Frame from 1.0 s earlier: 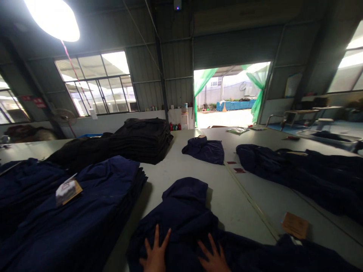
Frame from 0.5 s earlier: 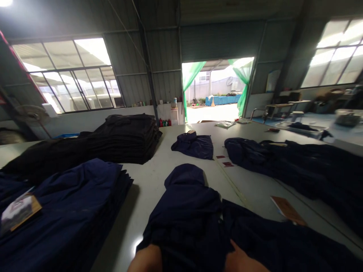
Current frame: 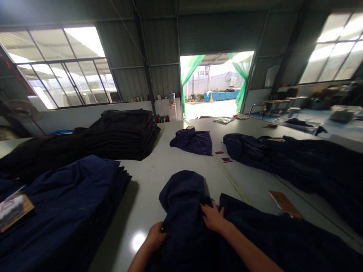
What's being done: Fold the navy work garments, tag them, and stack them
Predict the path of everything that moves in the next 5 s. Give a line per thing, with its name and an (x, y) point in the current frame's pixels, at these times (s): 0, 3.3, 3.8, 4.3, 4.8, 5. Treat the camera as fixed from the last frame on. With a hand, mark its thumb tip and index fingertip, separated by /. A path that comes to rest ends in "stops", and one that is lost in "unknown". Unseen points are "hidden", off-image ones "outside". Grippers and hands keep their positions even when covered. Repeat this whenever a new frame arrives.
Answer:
navy hooded jacket: (186, 230) outside outside outside (173, 258) (171, 250)
left hand: (163, 232)/(165, 225) outside outside/(151, 247) outside/(146, 265) (139, 258)/(141, 252) (137, 233)/(141, 221)
right hand: (204, 218)/(197, 203) (188, 231)/(196, 215) (223, 230)/(225, 210) (207, 240)/(199, 228) (189, 229)/(188, 227) (189, 213)/(185, 200)

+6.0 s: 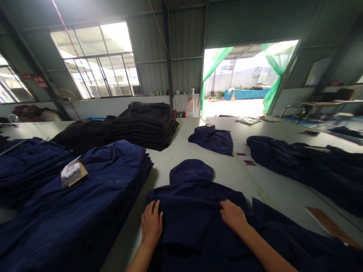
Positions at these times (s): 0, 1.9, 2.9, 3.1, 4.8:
navy hooded jacket: (194, 228) (198, 234) (198, 249) (197, 251) (197, 219)
left hand: (158, 212)/(158, 202) (196, 260)/(188, 235) unknown
right hand: (224, 212)/(221, 210) (220, 257)/(215, 237) (222, 266)/(218, 241) (237, 259)/(226, 234) (214, 177)/(213, 178)

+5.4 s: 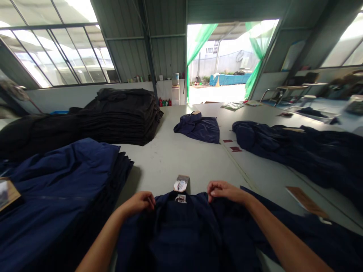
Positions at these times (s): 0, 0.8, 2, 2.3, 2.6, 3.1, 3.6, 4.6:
navy hooded jacket: (184, 238) (188, 243) (184, 236) (184, 234) (183, 230) (180, 241) (182, 265) (190, 262)
printed paper hang tag: (182, 184) (181, 198) (179, 183) stops
left hand: (148, 208)/(155, 206) (148, 221)/(160, 216) (172, 215)/(176, 214) (161, 221)/(162, 221) (155, 199)/(157, 200) (169, 220)/(170, 203) (170, 237)/(167, 215) unknown
right hand: (213, 196)/(210, 196) (220, 205)/(208, 203) (194, 211)/(192, 210) (204, 206)/(205, 207) (206, 192)/(204, 192) (190, 225)/(188, 206) (196, 238)/(193, 215) outside/(247, 268)

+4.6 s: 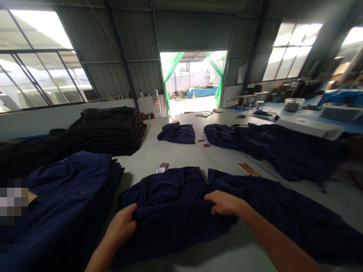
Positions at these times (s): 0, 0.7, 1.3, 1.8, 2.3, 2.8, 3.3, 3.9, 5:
navy hooded jacket: (173, 213) (163, 190) (165, 199) (168, 172) (167, 217) (162, 231) (165, 225) (161, 243) (165, 243)
printed paper hang tag: (163, 168) (163, 168) (163, 168) (168, 159) (156, 217) (156, 219) (158, 212) (157, 219) (165, 233)
right hand: (214, 213)/(206, 205) (176, 170)/(174, 164) (178, 186)/(178, 180) (186, 180)/(184, 167) (165, 252)/(166, 247) (175, 222)/(174, 206) (170, 239)/(179, 229) (176, 211)/(176, 198) (163, 217)/(157, 214)

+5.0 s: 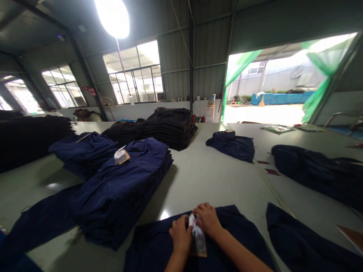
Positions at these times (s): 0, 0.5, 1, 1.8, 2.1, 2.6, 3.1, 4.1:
navy hooded jacket: (199, 246) (198, 233) stops
printed paper hang tag: (197, 236) (197, 236) (198, 231) (198, 226) (198, 228) (202, 230) (201, 231) (199, 222)
left hand: (188, 228)/(188, 217) (188, 222)/(190, 221) (192, 223)/(191, 212) (192, 214)/(193, 209) (190, 211)/(193, 211) (194, 222)/(196, 220) (190, 220)/(193, 216) (188, 207)/(189, 201)
right hand: (198, 220)/(193, 214) (198, 215)/(193, 210) (195, 205)/(194, 205) (197, 201)/(197, 202) (197, 202)/(197, 202) (197, 201)/(197, 202) (196, 203)/(195, 203) (196, 203)/(193, 202)

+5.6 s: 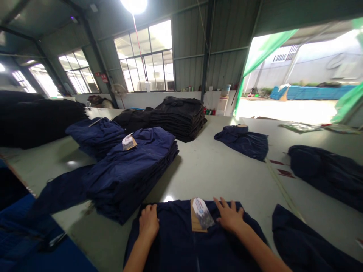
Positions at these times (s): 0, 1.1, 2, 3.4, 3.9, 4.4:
navy hooded jacket: (194, 242) (198, 247) (177, 240) (133, 163) (136, 159) (128, 159)
printed paper hang tag: (201, 215) (201, 210) (192, 207) (130, 141) stops
left hand: (156, 221)/(158, 205) (150, 230)/(144, 224) (157, 210)/(158, 205) unknown
right hand: (220, 221)/(214, 200) (240, 229)/(239, 219) unknown

